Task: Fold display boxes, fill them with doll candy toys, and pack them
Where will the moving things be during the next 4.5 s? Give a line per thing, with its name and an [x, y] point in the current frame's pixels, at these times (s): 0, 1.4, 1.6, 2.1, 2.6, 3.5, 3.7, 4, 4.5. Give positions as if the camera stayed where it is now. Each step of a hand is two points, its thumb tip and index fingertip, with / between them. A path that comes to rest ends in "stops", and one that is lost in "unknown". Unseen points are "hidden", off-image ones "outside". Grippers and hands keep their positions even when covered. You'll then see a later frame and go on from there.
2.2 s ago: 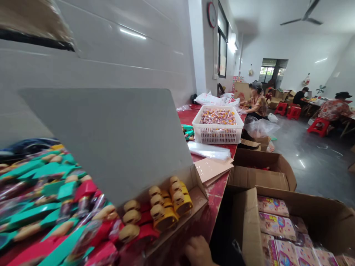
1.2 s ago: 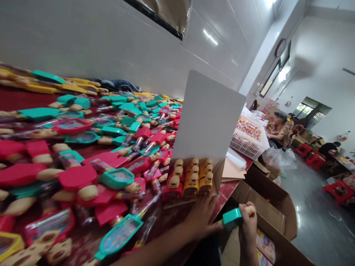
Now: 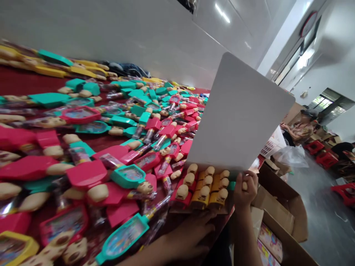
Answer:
right hand: [241, 174]/[239, 184] [244, 180]/[243, 172] [248, 181]/[254, 176] [247, 167]/[239, 175] [246, 170]/[240, 181] [239, 161]/[239, 171] [242, 162]/[238, 169] [245, 177]/[239, 182] [238, 168]/[238, 178]

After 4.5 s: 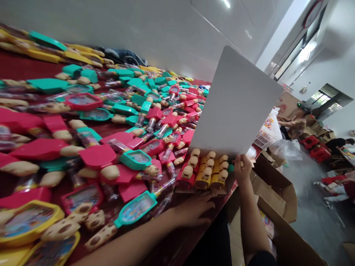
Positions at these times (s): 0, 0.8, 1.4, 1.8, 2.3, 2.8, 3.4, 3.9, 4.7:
green doll candy toy: [232, 168] [230, 176] [232, 177] [232, 170] [234, 175] [233, 165] [234, 166] [235, 180] [234, 172]
left hand: [207, 225]/[213, 212] [205, 227]/[212, 214] [205, 226]/[211, 214] [205, 225]/[212, 213] [206, 226]/[213, 213] [207, 226]/[213, 212] [206, 228]/[213, 215] [207, 231]/[208, 223] [208, 227]/[213, 219]
right hand: [236, 154]/[237, 164] [235, 172]/[237, 182] [236, 168]/[238, 178] [238, 158]/[237, 169] [241, 168]/[236, 169] [242, 153]/[240, 163] [241, 157]/[241, 165] [242, 170]/[242, 179] [242, 162]/[239, 169]

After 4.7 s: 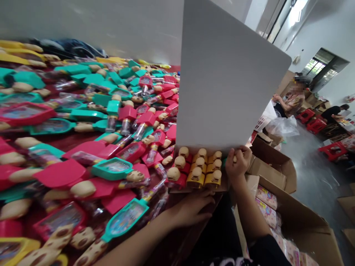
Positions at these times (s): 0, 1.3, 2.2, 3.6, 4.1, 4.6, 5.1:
green doll candy toy: [226, 162] [224, 149] [222, 152] [227, 152] [222, 151] [217, 151] [213, 150]
open cardboard display box: [211, 139] [203, 135] [203, 133] [211, 135] [206, 136] [201, 138] [195, 136]
left hand: [209, 217]/[214, 208] [223, 178]/[219, 153] [217, 163]/[217, 154] [115, 221]/[125, 185] unknown
right hand: [232, 150]/[231, 157] [229, 141]/[228, 147] [228, 142]/[228, 149] [228, 145]/[229, 144] unknown

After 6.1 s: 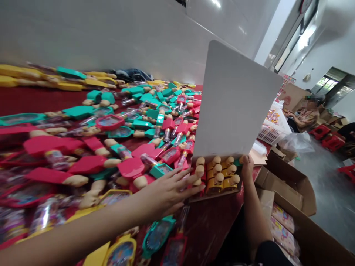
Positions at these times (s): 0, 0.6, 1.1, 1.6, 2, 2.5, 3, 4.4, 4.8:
green doll candy toy: [158, 234] [158, 234] [158, 234] [151, 239] [201, 214] [264, 182] [250, 184] [243, 177] [244, 176]
left hand: [182, 203]/[202, 191] [185, 199]/[204, 190] [186, 197]/[205, 189] [185, 198]/[204, 189] [194, 191]/[209, 178] [197, 187]/[204, 181] stops

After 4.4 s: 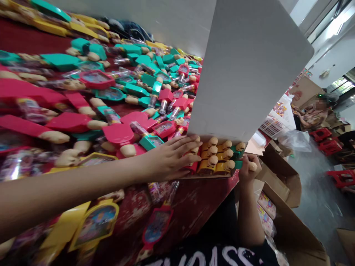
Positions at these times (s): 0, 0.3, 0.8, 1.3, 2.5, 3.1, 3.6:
green doll candy toy: [240, 164] [241, 163] [239, 166] [236, 174] [235, 178] [238, 164] [238, 163]
right hand: [245, 156]/[243, 161] [250, 155]/[258, 154] [250, 159]/[250, 161] [243, 170]/[243, 173] [239, 174]/[238, 176] [240, 159]/[238, 162] [240, 156]/[240, 155]

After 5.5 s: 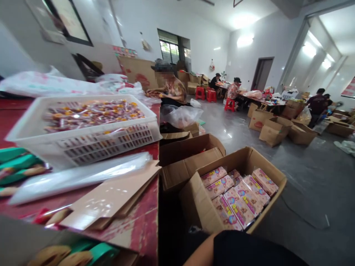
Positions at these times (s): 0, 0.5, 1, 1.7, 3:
green doll candy toy: hidden [133, 255] [149, 225] outside outside
open cardboard display box: [50, 248] outside outside outside outside

